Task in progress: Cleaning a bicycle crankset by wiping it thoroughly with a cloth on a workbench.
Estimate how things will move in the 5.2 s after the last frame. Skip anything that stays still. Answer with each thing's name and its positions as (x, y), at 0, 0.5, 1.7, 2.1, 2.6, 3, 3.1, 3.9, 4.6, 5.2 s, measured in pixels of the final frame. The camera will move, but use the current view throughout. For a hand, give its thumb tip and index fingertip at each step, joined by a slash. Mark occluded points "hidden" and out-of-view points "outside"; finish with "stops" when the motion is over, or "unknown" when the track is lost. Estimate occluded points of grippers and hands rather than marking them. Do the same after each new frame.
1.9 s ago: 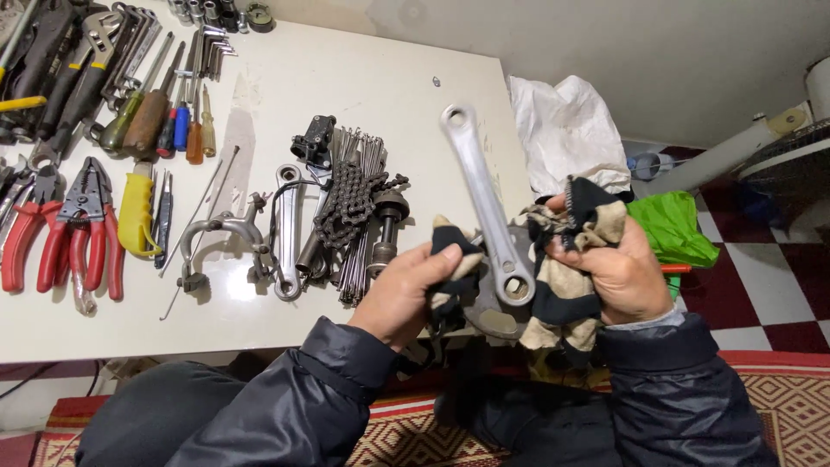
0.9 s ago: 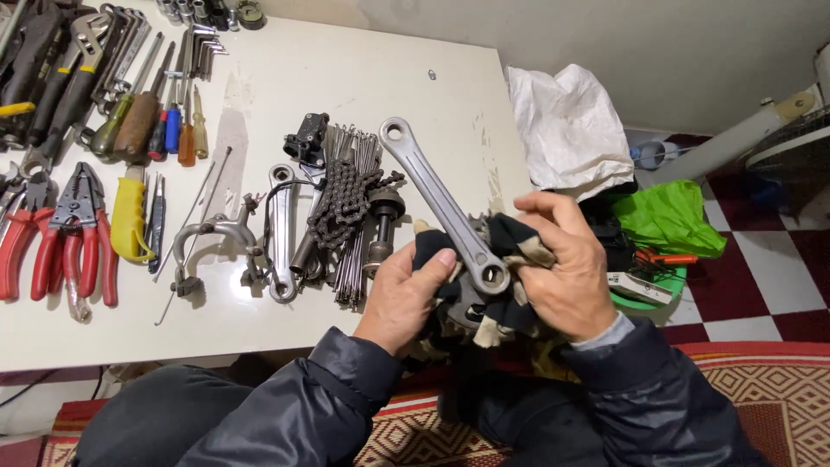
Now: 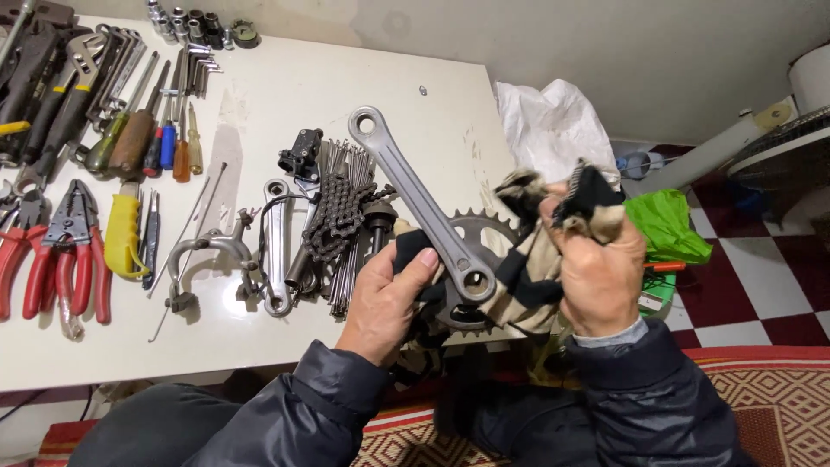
silver bicycle crankset: (450, 244) (464, 256) (470, 264) (458, 254) (451, 248) (443, 242) (447, 245) (438, 237) (436, 237) (448, 243)
black and beige striped cloth: (538, 257) (536, 256) (525, 272) (534, 265) (538, 259) (526, 270) (523, 274) (503, 283) stops
left hand: (436, 243)/(437, 252) (451, 262)/(452, 269) (454, 266)/(452, 274) (438, 260)/(441, 262) (435, 255)/(439, 258) (430, 244)/(431, 254) (434, 245)/(436, 255) (421, 248)/(421, 258) (418, 248)/(422, 255) (432, 249)/(435, 256)
right hand: (548, 203)/(551, 190) (531, 227)/(533, 204) (502, 241)/(500, 234) (527, 208)/(522, 198) (545, 207)/(540, 200) (529, 214)/(523, 210) (511, 237)/(515, 234) (487, 262)/(485, 241) (517, 258)/(502, 234) (516, 265)/(508, 250)

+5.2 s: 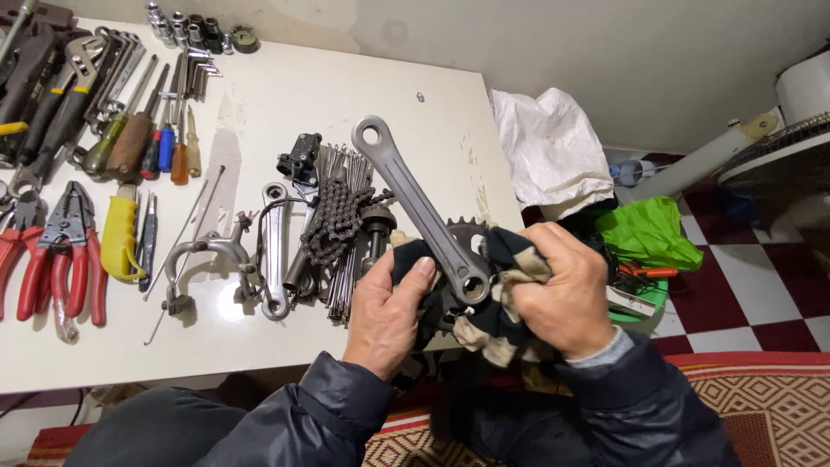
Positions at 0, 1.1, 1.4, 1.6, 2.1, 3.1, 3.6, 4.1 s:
silver bicycle crankset: (447, 249) (434, 243) (424, 240) (423, 232) (434, 240) (440, 249) (439, 241) (441, 239)
black and beige striped cloth: (501, 293) (480, 292) (484, 307) (478, 296) (506, 313) (518, 273) (527, 255) (504, 250)
left hand: (432, 255)/(434, 261) (421, 247)/(424, 249) (408, 244)/(412, 251) (410, 242)/(415, 248) (415, 245)/(421, 251) (415, 259)/(418, 261) (427, 246)/(427, 255) (421, 251)/(422, 254)
right hand: (514, 271)/(507, 257) (505, 264)/(488, 246) (499, 281)/(481, 273) (490, 262)/(469, 253) (512, 283)/(492, 264) (537, 223)/(545, 202) (551, 245)/(545, 212) (483, 271)/(500, 231)

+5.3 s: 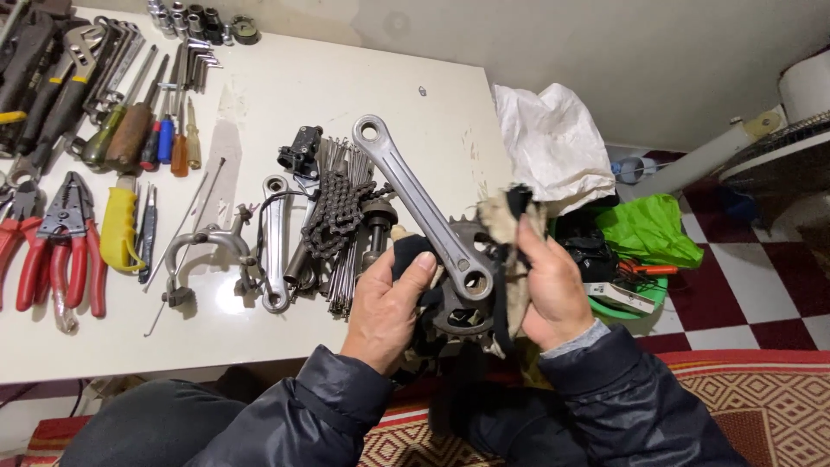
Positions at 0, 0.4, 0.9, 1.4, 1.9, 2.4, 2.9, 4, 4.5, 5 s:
silver bicycle crankset: (449, 245) (453, 256) (457, 262) (456, 267) (453, 249) (442, 235) (437, 236) stops
black and beige striped cloth: (508, 259) (494, 260) (506, 268) (502, 273) (516, 269) (508, 257) (514, 252) (506, 260) (538, 250) (517, 260)
left hand: (429, 257)/(432, 265) (442, 250)/(440, 266) (439, 258)/(437, 273) (443, 261)/(438, 278) (433, 249)/(435, 260) (428, 236)/(433, 241) (427, 244)/(430, 246) stops
right hand: (517, 215)/(489, 210) (470, 254)/(482, 234) (501, 226)/(486, 231) (474, 250)/(483, 235) (509, 250)/(512, 225) (492, 257)/(514, 252) (490, 226)/(501, 204) (487, 253)/(513, 229) (554, 210)/(539, 217) (519, 227)/(529, 211)

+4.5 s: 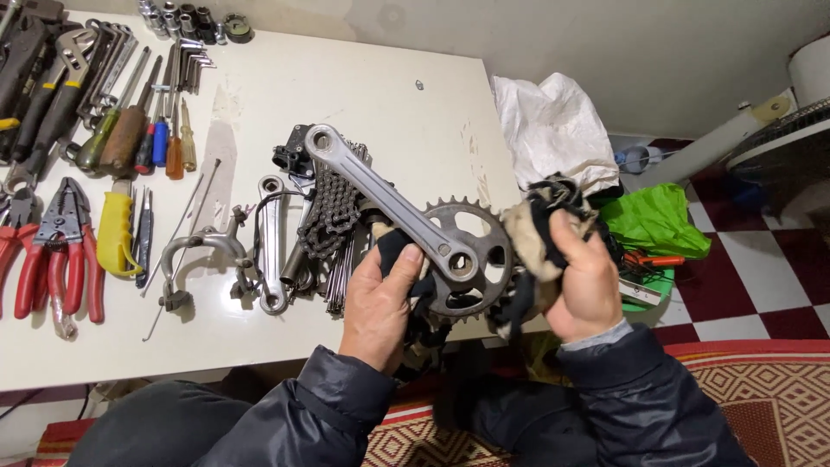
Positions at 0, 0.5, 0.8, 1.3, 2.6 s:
silver bicycle crankset: (428, 235) (430, 234) (433, 237) (454, 254) (458, 264)
black and beige striped cloth: (534, 246) (514, 257) (521, 256) (521, 258) (514, 269)
left hand: (417, 240)/(422, 241) (419, 242)/(423, 245) (420, 248)/(421, 244) (439, 257)/(438, 259) (441, 264)/(440, 272)
right hand: (550, 205)/(535, 213) (515, 222)/(524, 206) (513, 239)/(526, 217) (495, 247)/(508, 206) (487, 253)/(503, 231)

